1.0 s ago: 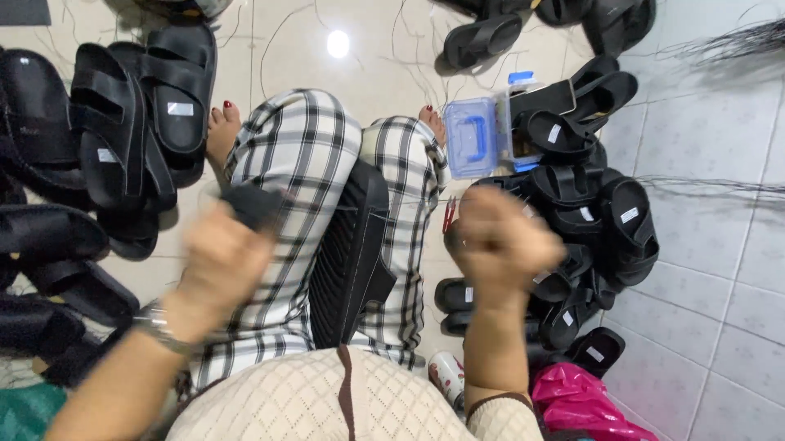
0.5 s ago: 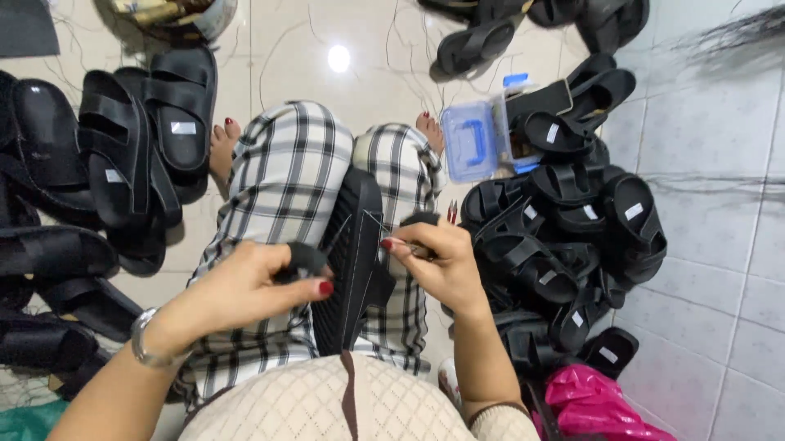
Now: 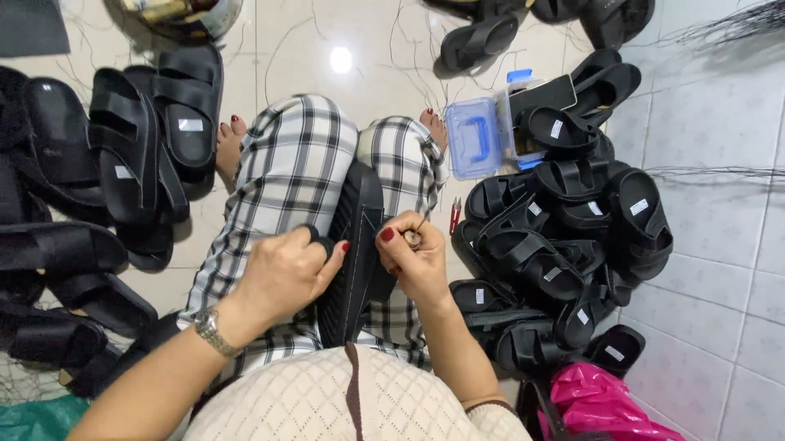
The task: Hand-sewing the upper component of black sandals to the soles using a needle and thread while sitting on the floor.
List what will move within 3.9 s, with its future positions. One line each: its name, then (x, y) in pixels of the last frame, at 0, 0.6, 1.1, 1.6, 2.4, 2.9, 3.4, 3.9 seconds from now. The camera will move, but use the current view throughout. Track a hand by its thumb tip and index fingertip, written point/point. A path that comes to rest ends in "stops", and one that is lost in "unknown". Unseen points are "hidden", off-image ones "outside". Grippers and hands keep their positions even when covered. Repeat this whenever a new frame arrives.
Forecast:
sewing awl with round handle: (411, 238) (423, 203) (418, 198) (418, 214) hidden hidden hidden hidden
red thread snips: (455, 216) (455, 216) (455, 216) (493, 116) (385, 195) (369, 189) (352, 190) (362, 202)
left hand: (346, 247)/(306, 266) (81, 168)/(90, 174) (204, 152)/(205, 153) (203, 177)/(204, 179) (423, 272)/(419, 269) (424, 278)/(415, 280) (429, 292)/(421, 291) (302, 203)/(282, 202)
right hand: (385, 227)/(383, 237) (447, 203)/(447, 194) (432, 196)/(431, 200) (434, 198)/(437, 193) (387, 214)/(386, 189) (381, 203)/(373, 187) (372, 205)/(362, 190) (385, 212)/(381, 184)

